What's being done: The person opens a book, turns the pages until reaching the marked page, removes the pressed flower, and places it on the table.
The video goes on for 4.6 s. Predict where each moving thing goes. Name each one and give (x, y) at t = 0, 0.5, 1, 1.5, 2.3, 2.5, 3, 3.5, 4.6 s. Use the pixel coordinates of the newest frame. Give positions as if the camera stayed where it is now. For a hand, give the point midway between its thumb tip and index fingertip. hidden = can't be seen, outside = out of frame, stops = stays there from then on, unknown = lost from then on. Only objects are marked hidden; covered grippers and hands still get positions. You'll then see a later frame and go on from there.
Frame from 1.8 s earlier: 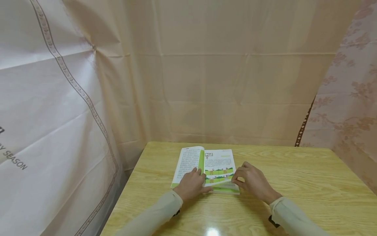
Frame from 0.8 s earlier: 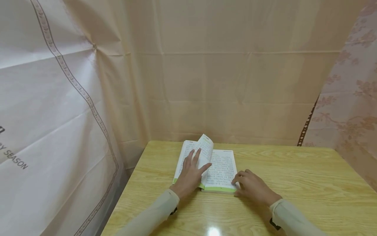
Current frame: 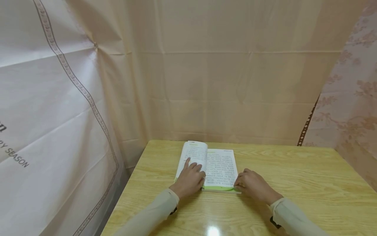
left hand: (204, 178) (208, 182) (210, 185) (210, 185) (210, 186) (210, 187) (209, 182) (205, 174) (207, 179)
right hand: (236, 188) (236, 186) (237, 186) (234, 191) (235, 188) (236, 186) (235, 174) (234, 188) (235, 189)

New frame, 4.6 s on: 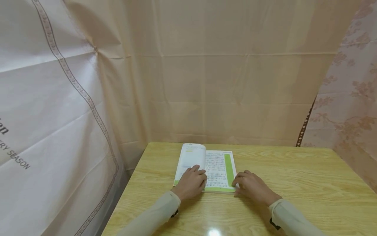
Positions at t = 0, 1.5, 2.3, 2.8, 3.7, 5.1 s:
left hand: (206, 180) (209, 183) (208, 182) (204, 167) (203, 172) (205, 182)
right hand: (234, 190) (235, 184) (233, 176) (234, 192) (234, 191) (236, 187)

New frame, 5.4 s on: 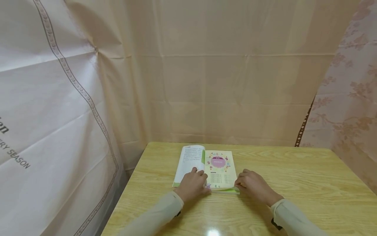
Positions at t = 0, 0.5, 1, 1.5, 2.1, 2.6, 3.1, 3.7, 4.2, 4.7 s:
left hand: (208, 186) (208, 187) (208, 188) (208, 187) (208, 188) (209, 188) (207, 182) (206, 166) (202, 179) (202, 180)
right hand: (236, 187) (237, 187) (231, 191) (233, 190) (233, 191) (233, 185) (234, 172) (234, 189) stops

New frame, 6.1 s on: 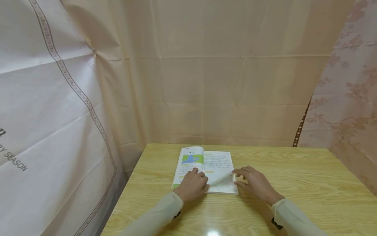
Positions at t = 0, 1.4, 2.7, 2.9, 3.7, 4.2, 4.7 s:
left hand: (207, 185) (202, 180) (207, 188) (207, 188) (206, 179) (200, 172) (195, 173)
right hand: (234, 179) (233, 190) (235, 186) (235, 185) (232, 185) (232, 191) (232, 191)

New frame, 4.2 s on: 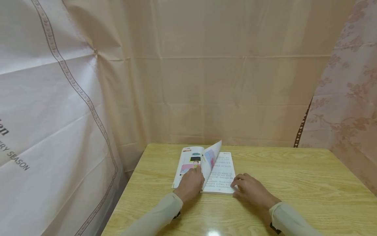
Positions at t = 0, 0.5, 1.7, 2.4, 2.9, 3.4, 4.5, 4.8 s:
left hand: (200, 172) (196, 173) (204, 181) (209, 190) (209, 188) (207, 182) stops
right hand: (233, 191) (233, 191) (235, 189) (235, 188) (235, 187) (234, 182) (232, 191) (232, 192)

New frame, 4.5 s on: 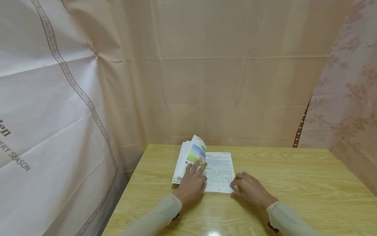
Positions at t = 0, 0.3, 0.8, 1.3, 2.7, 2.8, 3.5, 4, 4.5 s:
left hand: (205, 182) (204, 182) (204, 182) (209, 189) (208, 190) (208, 190) (209, 190) (207, 184) (200, 173)
right hand: (232, 191) (231, 192) (233, 190) (234, 189) (233, 193) (233, 192) (236, 188) (234, 176) (233, 189)

